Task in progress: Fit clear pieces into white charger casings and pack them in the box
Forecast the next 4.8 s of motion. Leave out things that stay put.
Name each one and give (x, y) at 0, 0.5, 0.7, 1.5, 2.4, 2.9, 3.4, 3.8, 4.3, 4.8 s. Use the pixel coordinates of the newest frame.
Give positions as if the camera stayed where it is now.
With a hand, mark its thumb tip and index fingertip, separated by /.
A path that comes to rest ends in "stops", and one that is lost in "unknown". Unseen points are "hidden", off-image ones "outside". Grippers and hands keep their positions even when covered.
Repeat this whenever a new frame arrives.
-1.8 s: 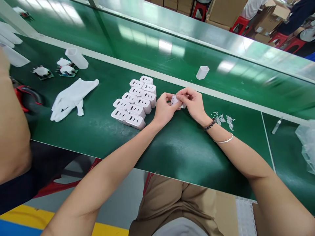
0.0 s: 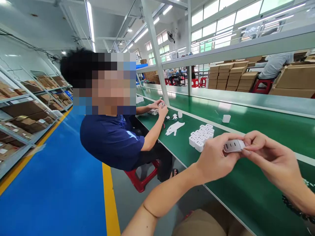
white charger casing: (234, 146) (202, 159) (202, 156) (224, 150) (273, 135) (239, 122) stops
white charger casing: (200, 146) (200, 146) (200, 146) (200, 146) (200, 146) (200, 146) (200, 146) (199, 144) (208, 156) (240, 153)
left hand: (244, 154)/(247, 141) (217, 159)/(212, 152) (215, 155)/(208, 146) (222, 146)/(222, 144) (226, 170)/(220, 167) (217, 168)/(212, 159) (205, 156)/(208, 144) (202, 148)/(203, 143) (209, 161)/(213, 158) (245, 156)/(240, 151)
right hand: (245, 151)/(251, 155) (211, 155)/(215, 157) (210, 153)/(213, 150) (225, 150)/(226, 144) (276, 133)/(281, 131) (268, 124)/(284, 115) outside/(312, 177) outside outside (308, 177)/(309, 183)

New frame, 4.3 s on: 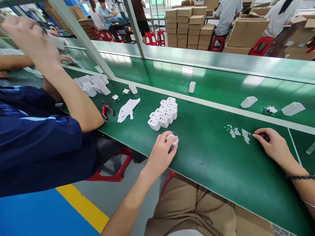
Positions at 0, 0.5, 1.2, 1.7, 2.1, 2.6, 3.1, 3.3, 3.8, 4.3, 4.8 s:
white charger casing: (173, 140) (201, 126) (195, 116) (197, 116) (197, 117) (199, 118) (198, 118) (198, 118) (201, 121) (201, 123) (203, 123)
small clear plastic piece: hidden hidden (206, 126) (204, 126) (206, 126) (205, 124) (200, 114) (200, 114) hidden hidden hidden
left hand: (174, 145)/(178, 141) (208, 128)/(203, 124) (200, 117)/(194, 114) (201, 118)/(197, 114) (201, 118)/(197, 114) (203, 119)/(197, 118) (204, 120)/(198, 118) (204, 121)/(197, 118) (207, 124)/(200, 121) (208, 125)/(201, 123) (205, 120)/(201, 121)
right hand: (254, 135)/(256, 135) (248, 131)/(248, 135) (210, 125)/(209, 126) (206, 126)/(206, 128) (209, 125)/(206, 126) (208, 123)/(206, 127) (203, 114)/(201, 116) (202, 114)/(200, 117) (203, 118)/(205, 118) (202, 119)/(208, 122) (204, 119)/(208, 121)

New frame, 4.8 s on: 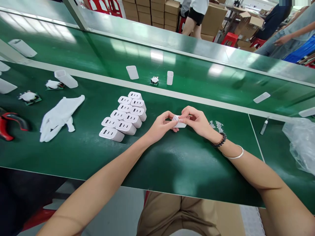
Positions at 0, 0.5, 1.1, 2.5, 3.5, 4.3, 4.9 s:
small clear plastic piece: hidden (194, 139) (194, 139) (182, 117) hidden hidden hidden
left hand: (180, 120)/(177, 121) (181, 121)/(178, 121) (179, 119)/(175, 119) (179, 118)/(175, 119) (179, 121)/(174, 121) (178, 125)/(177, 122) (178, 126)/(177, 123)
right hand: (179, 120)/(184, 121) (179, 120)/(182, 122) (208, 143)/(206, 145) (184, 117)/(184, 120) (178, 122)/(180, 122) stops

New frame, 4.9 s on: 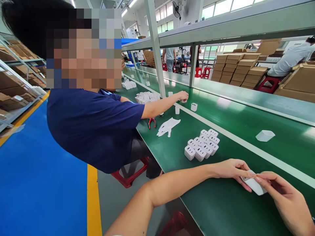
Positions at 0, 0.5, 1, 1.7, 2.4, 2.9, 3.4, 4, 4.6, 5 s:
white charger casing: (255, 184) (257, 186) (258, 186) (258, 186) (272, 207) (273, 211) (270, 208) (270, 207) (270, 207) (270, 197)
left hand: (259, 180)/(252, 176) (260, 187)/(256, 179) (259, 193)/(259, 180) (262, 193)/(260, 180) unknown
right hand: (257, 179)/(258, 178) (258, 181)/(254, 173) (259, 181)/(251, 174) (260, 179)/(252, 175) (265, 194)/(257, 188) (269, 197)/(260, 189) (264, 192)/(252, 188) (262, 191)/(254, 190) (262, 192)/(255, 192) (262, 186)/(252, 183)

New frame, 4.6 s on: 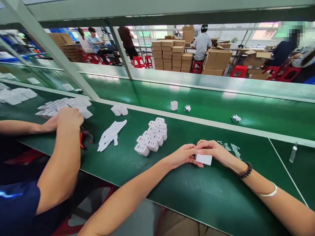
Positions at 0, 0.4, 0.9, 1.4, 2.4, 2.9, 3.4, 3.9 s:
white charger casing: (204, 159) (202, 151) (201, 148) (198, 142) (191, 137) (192, 139) stops
left hand: (202, 151)/(200, 153) (199, 147)/(202, 149) (198, 146)/(202, 145) (199, 144)/(196, 140) (193, 140)/(189, 136) (194, 142)/(191, 138) stops
right hand: (197, 152)/(195, 154) (196, 147)/(193, 149) (196, 141)/(192, 142) (201, 135)/(197, 138) (208, 134)/(206, 136) (204, 135)/(204, 137) (205, 135)/(204, 136) (202, 132)/(201, 136)

